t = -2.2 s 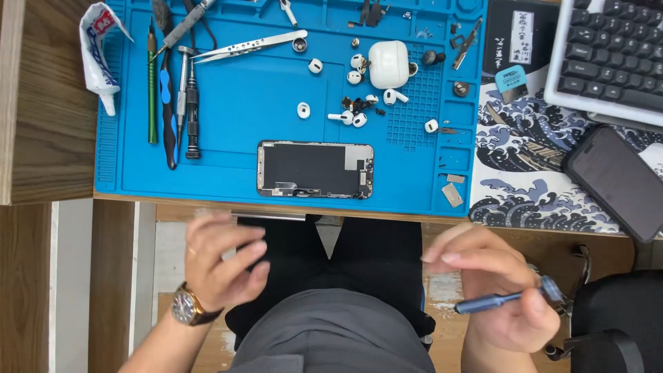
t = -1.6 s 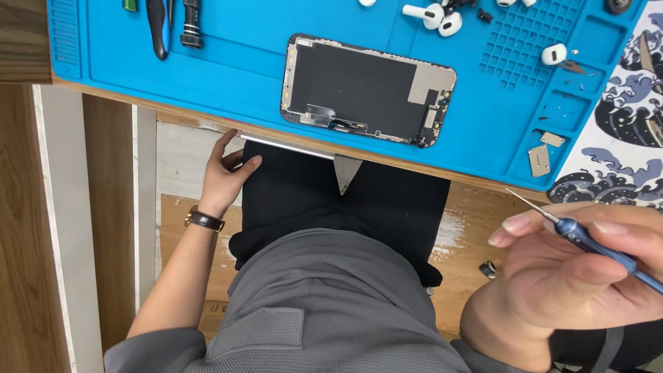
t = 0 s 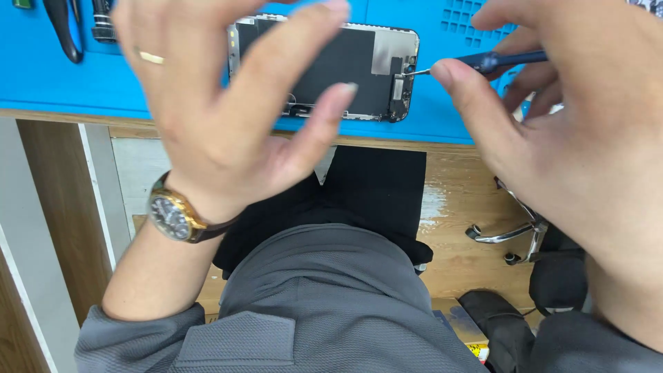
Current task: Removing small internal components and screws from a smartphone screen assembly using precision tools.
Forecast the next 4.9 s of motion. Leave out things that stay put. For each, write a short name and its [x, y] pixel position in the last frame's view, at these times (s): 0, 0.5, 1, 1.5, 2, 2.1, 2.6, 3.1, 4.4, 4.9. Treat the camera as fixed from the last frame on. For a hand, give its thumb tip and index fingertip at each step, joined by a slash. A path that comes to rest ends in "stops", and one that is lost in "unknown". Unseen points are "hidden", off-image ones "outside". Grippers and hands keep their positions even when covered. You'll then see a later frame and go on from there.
smartphone screen assembly: [326, 68] [336, 76] [338, 78] [327, 74] [316, 75] [317, 76] [315, 84] [313, 90] [311, 83] [307, 74]
blue precision screwdriver: hidden hidden [532, 111] [481, 138] [475, 145] [475, 145] [514, 138] [498, 152] hidden hidden
left hand: [343, 79]/[332, 8] [377, 96]/[381, 49] [367, 84]/[379, 57] [344, 76]/[377, 68] [349, 95]/[390, 78] [358, 96]/[391, 82] [393, 93]/[391, 80] [369, 72]/[378, 75] [369, 76]/[365, 66] [360, 81]/[354, 67]

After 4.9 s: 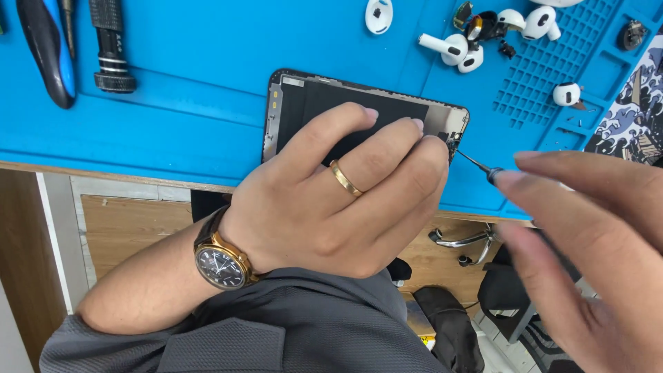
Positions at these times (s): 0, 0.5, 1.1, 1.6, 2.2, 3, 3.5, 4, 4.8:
smartphone screen assembly: [363, 132] [372, 137] [380, 132] [377, 135] [378, 132] [381, 130] [379, 130] [378, 132] [383, 119]
blue precision screwdriver: hidden [566, 225] [518, 218] [545, 222] [551, 236] [548, 224] [540, 220] [545, 245] [513, 243]
left hand: [452, 185]/[437, 158] [453, 171]/[445, 153] [464, 172]/[468, 149] [457, 170]/[468, 159] [464, 158]/[465, 153] [467, 162]/[459, 157] [461, 153]/[458, 144] [462, 148]/[456, 144] [478, 213]/[483, 168]

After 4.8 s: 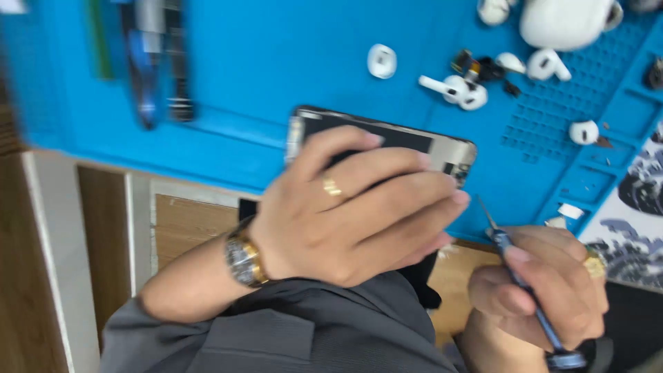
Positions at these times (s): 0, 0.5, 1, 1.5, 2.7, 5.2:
smartphone screen assembly: [378, 155] [530, 242] [504, 218] [341, 181] [339, 198] [365, 157]
blue precision screwdriver: [523, 282] [527, 287] [531, 293] [535, 299] [448, 305] hidden
black precision screwdriver: [177, 57] [177, 57] [177, 57] [177, 57] [177, 57] [382, 158]
left hand: [461, 249]/[471, 206] [571, 332]/[594, 325] [539, 271]/[533, 281] [420, 249]/[415, 237] [414, 233]/[419, 237] [419, 305]/[421, 329]

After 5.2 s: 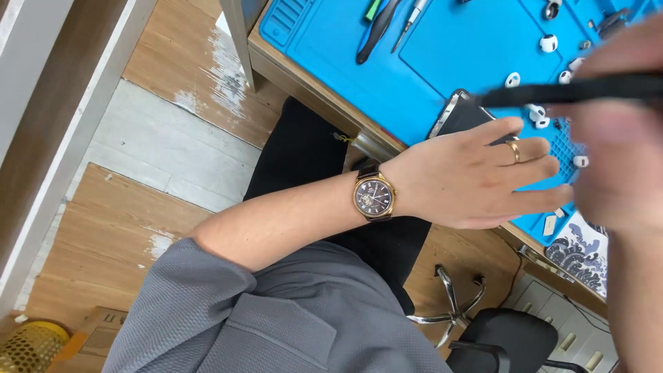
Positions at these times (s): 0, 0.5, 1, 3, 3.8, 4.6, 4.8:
smartphone screen assembly: [479, 126] [478, 142] [478, 142] [476, 153] [484, 152] [467, 154] [477, 161]
black precision screwdriver: [580, 91] [595, 282] [563, 238] [531, 218] [530, 234] [544, 241] [545, 241]
right hand: [551, 127]/[570, 97] [634, 301]/[607, 286] [536, 239]/[533, 215] [534, 237]/[526, 220] [535, 227]/[535, 227] [543, 232]/[567, 232] [554, 250]/[555, 241]

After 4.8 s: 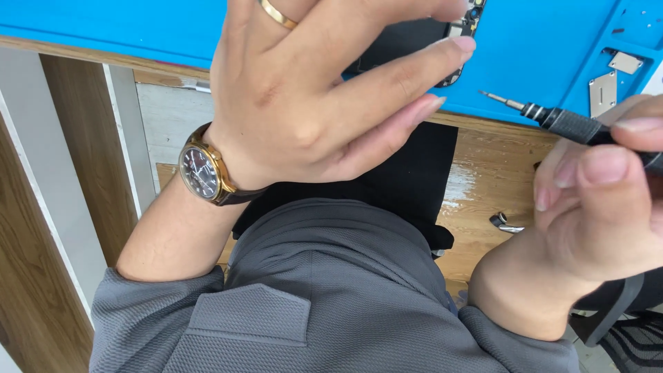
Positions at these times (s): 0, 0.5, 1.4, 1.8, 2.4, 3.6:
smartphone screen assembly: [378, 33] [368, 19] [358, 21] [340, 14] outside [371, 3]
black precision screwdriver: [590, 132] [567, 119] [512, 97] [487, 102] [551, 114] [564, 90]
left hand: [420, 76]/[462, 53] [370, 33]/[440, 36] [369, 57]/outside [359, 26]/outside [370, 8]/outside [401, 29]/[466, 29]
right hand: [597, 148]/[614, 126] [566, 134]/[566, 99] [494, 99]/[588, 134] [514, 138]/[484, 83] [571, 141]/[564, 118] [572, 70]/[567, 65]

